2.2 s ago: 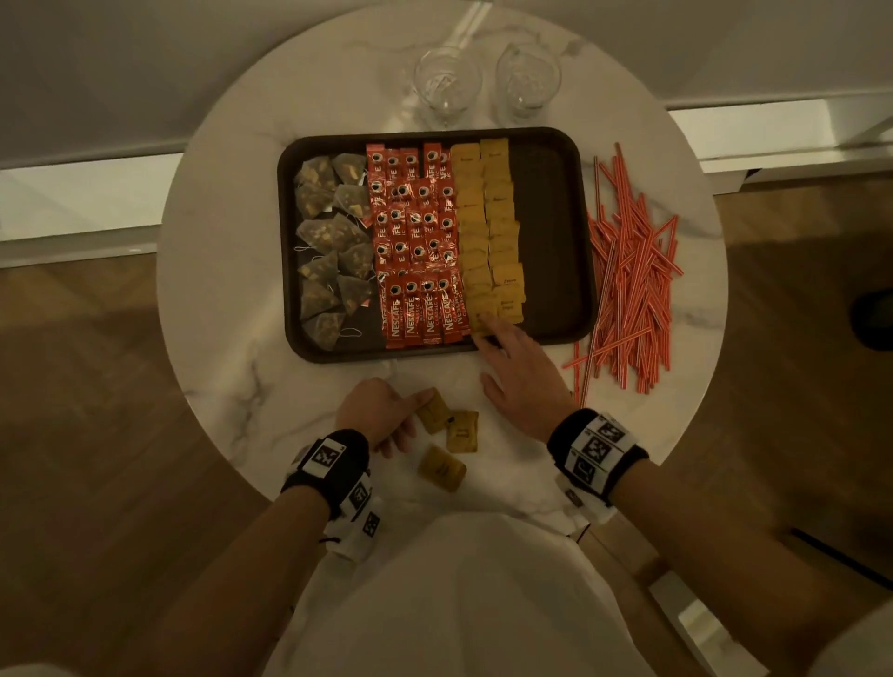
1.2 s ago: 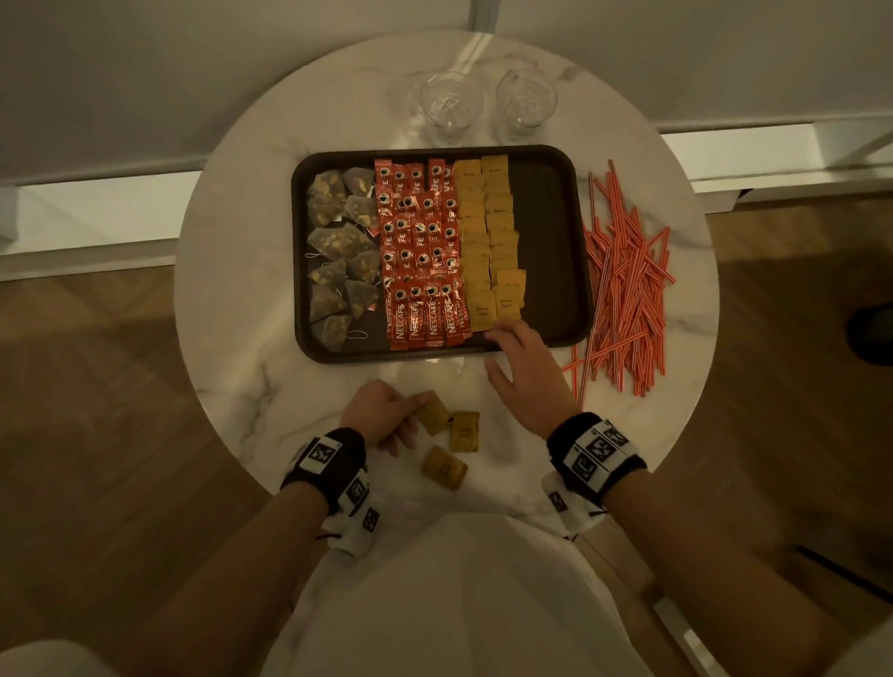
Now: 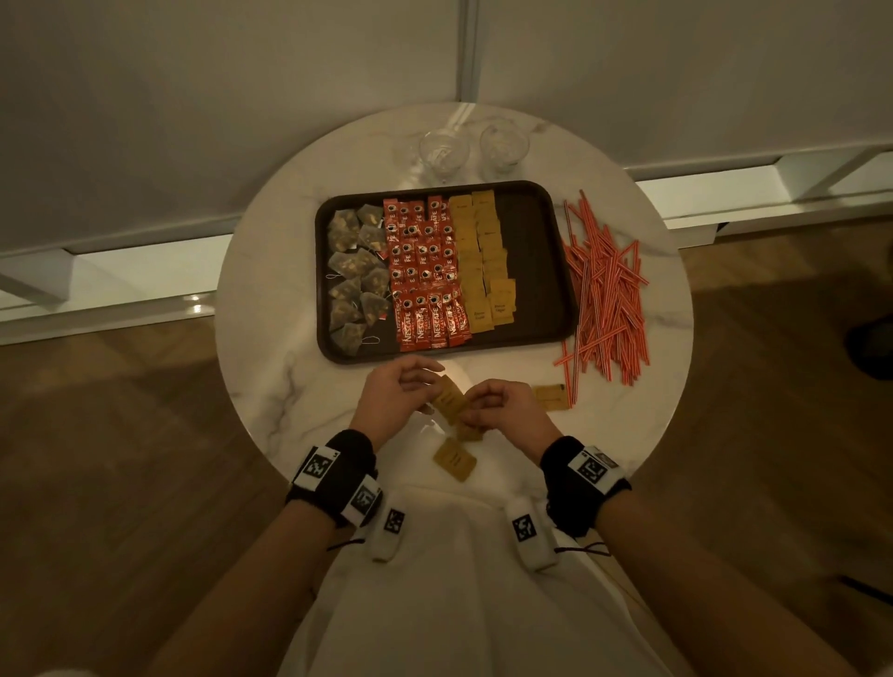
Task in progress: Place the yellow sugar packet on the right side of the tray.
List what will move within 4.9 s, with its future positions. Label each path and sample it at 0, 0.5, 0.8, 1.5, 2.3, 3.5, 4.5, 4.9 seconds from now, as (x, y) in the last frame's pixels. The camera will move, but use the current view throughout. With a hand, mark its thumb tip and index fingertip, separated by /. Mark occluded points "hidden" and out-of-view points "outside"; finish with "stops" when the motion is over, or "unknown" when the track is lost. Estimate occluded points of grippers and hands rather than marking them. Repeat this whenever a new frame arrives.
yellow sugar packet: (448, 398) (468, 395) (471, 384) (475, 379) (507, 317) stops
yellow sugar packet: (470, 431) (470, 431) (470, 431) (470, 431) (470, 431) (470, 431) (472, 378) (468, 364)
left hand: (437, 390)/(441, 371) (461, 395)/(462, 384) (470, 383)/(469, 373) (460, 361)/(460, 373) (449, 374)/(435, 421) (449, 374)/(436, 418) (461, 369)/(467, 365) (467, 359)/(474, 344)
right hand: (464, 421)/(464, 401) (477, 407)/(479, 403) (483, 393)/(482, 387) (486, 386)/(486, 383) (513, 319)/(515, 318) (512, 317)/(513, 320) (481, 396)/(487, 389) (485, 387)/(481, 397)

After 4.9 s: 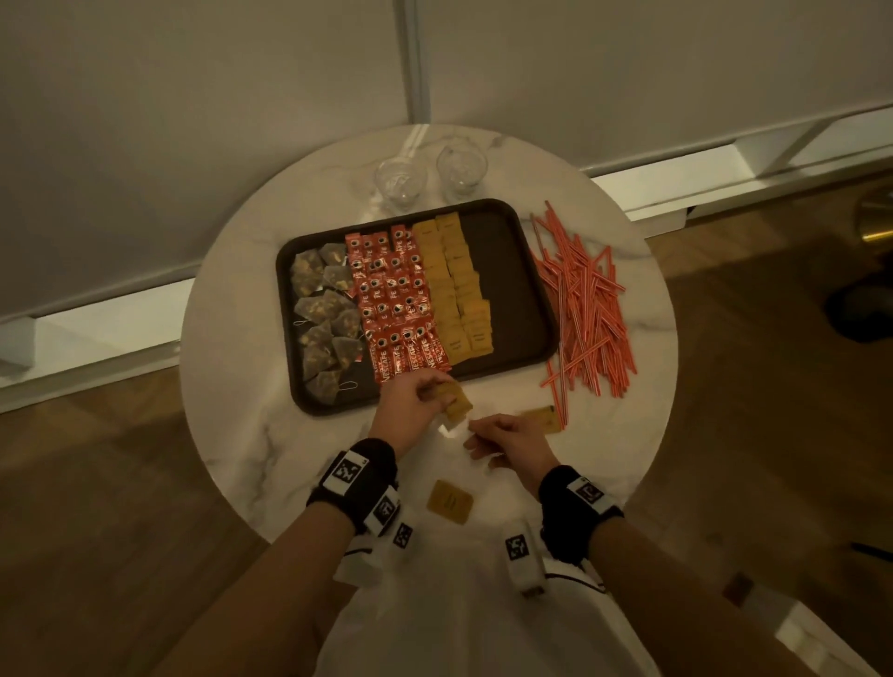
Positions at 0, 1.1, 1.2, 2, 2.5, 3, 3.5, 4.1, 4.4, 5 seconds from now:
yellow sugar packet: (452, 401) (459, 348) stops
yellow sugar packet: (451, 501) (451, 501) (451, 501) (451, 501) (453, 457) (477, 409) (486, 346) stops
left hand: (450, 398)/(456, 381) (463, 355)/(459, 343) (464, 355)/(458, 344) (435, 491)/(435, 486) (444, 455)/(445, 450) (448, 409)/(444, 427) (434, 417)/(428, 473) (434, 419)/(425, 474) (434, 416)/(426, 472) (457, 430)/(438, 465)
right hand: (473, 423)/(470, 433) (462, 416)/(466, 452) (462, 416)/(466, 452) (455, 445)/(464, 468) (453, 467)/(458, 475) (484, 415)/(484, 409) (490, 351)/(497, 346) (483, 347)/(497, 340) (501, 333)/(509, 339) (589, 413)/(583, 453)

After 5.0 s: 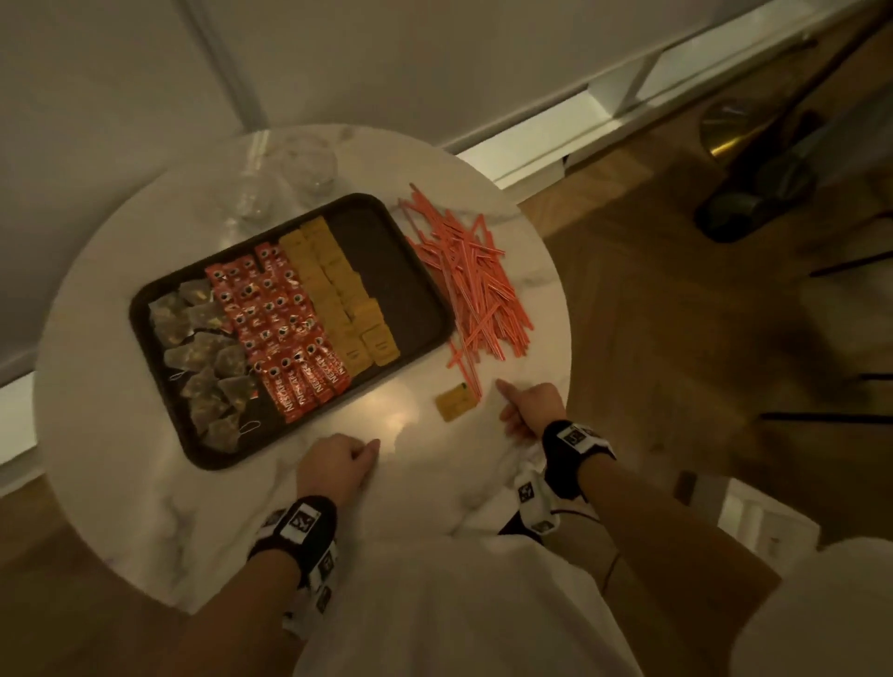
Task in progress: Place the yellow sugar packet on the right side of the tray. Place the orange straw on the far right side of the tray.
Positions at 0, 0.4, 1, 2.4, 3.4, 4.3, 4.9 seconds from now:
yellow sugar packet: (455, 402) (461, 403) (395, 449) (371, 372) (358, 377) stops
dark brown tray: (293, 328) (293, 328) (293, 328) (293, 328) (293, 328) (280, 339) (271, 345)
left hand: (375, 437)/(365, 477) (463, 419)/(465, 390) (382, 440)/(393, 434) (360, 363)/(362, 353) (360, 382)/(355, 370) (177, 471)/(176, 465) (154, 469)/(150, 466)
right hand: (498, 381)/(503, 420) (500, 379)/(506, 422) (497, 384)/(503, 421) (471, 408)/(488, 437) (467, 406)/(489, 438) (432, 304)/(434, 306) (450, 287)/(488, 258)

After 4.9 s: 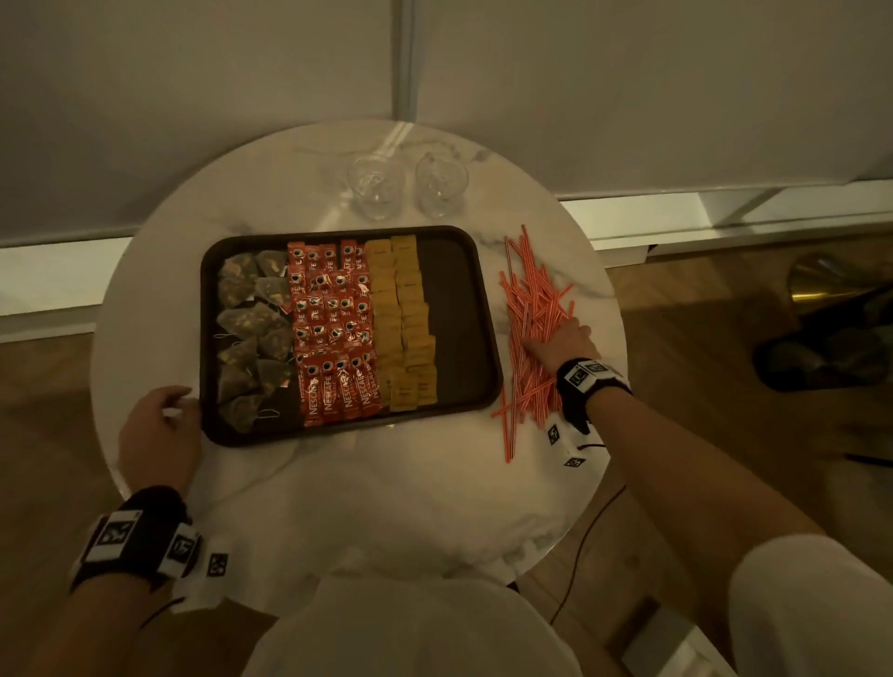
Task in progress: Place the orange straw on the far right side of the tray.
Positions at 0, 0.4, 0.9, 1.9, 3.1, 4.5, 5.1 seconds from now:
bunch of orange straws: (537, 335) (540, 341) (544, 363) (389, 478) (399, 493) (332, 440) (315, 422)
left hand: (189, 401)/(185, 396) (257, 388)/(262, 388) (379, 388)/(388, 396) (398, 430)/(414, 437) (413, 449)/(433, 472) (294, 355)/(325, 391) (312, 365)/(326, 394)
right hand: (523, 339)/(568, 325) (532, 344)/(544, 341) (531, 360)/(540, 356) (382, 457)/(381, 451) (414, 460)/(423, 492) (360, 527)/(376, 556) (344, 506)/(355, 516)

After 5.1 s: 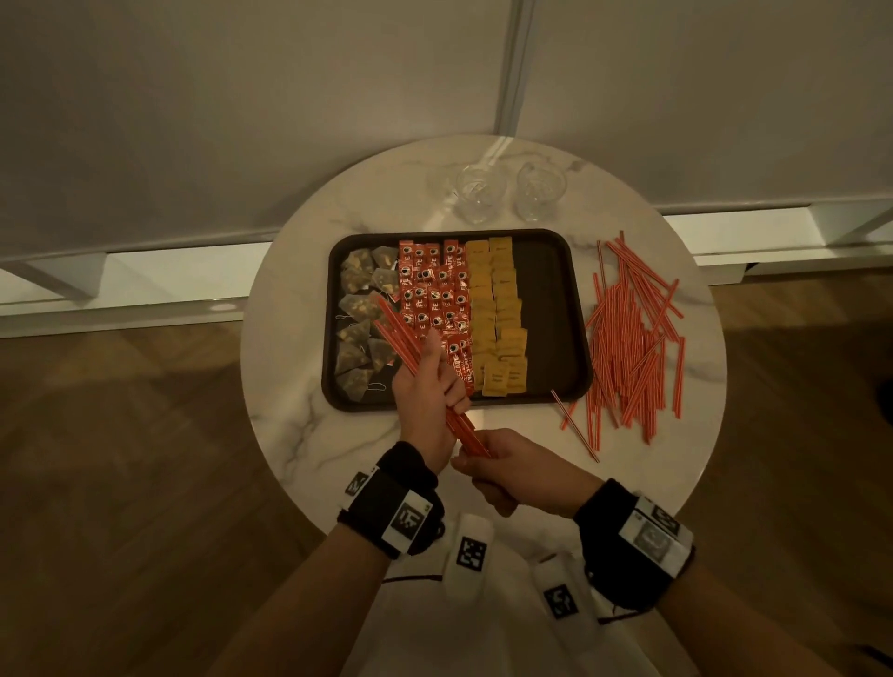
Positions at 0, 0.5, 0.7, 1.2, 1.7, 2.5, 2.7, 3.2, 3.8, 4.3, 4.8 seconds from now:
bunch of orange straws: (433, 384) (460, 417) (483, 420) (494, 420) (421, 399) (443, 394) (454, 415) (472, 437) (469, 467) (473, 399) (487, 364)
left hand: (434, 333)/(444, 359) (494, 380)/(480, 411) (521, 434)/(503, 443) (529, 434)/(528, 398) (430, 329)/(423, 364) (463, 341)/(465, 369) (498, 399)/(489, 419) (501, 461)/(498, 425) (493, 499)/(513, 447) (465, 359)/(473, 385) (474, 330)/(484, 355)
right hand: (454, 459)/(463, 470) (490, 511)/(468, 468) (551, 313)/(533, 309) (473, 341)/(453, 378) (446, 517)/(480, 495) (444, 487)/(484, 466) (501, 413)/(505, 390) (475, 448)/(464, 412) (485, 464)/(500, 462) (489, 416)/(490, 413) (488, 361)/(495, 343)

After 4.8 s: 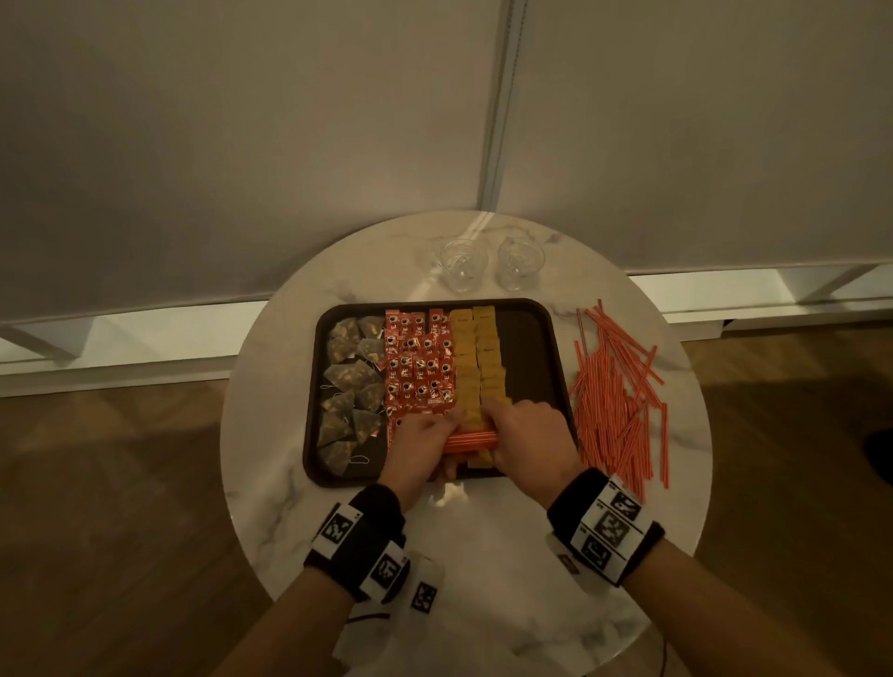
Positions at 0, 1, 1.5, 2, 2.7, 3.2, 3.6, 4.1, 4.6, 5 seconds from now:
bunch of orange straws: (470, 441) (479, 423) (490, 379) (525, 338) (508, 339) (518, 342) stops
left hand: (456, 406)/(467, 432) (486, 387)/(480, 414) (474, 347)/(478, 358) (449, 375)/(458, 381) (456, 396)/(465, 403) (455, 421)/(462, 430) (466, 445)/(476, 451) (470, 464)/(480, 472) (509, 447)/(518, 461) (534, 420)/(546, 433)
right hand: (471, 439)/(478, 419) (476, 436)/(477, 423) (492, 400)/(493, 411) (517, 341)/(521, 353) (502, 332)/(515, 335) (554, 351)/(558, 356) (584, 386)/(621, 404) (598, 400)/(611, 404) (602, 389)/(605, 390) (603, 370)/(607, 371)

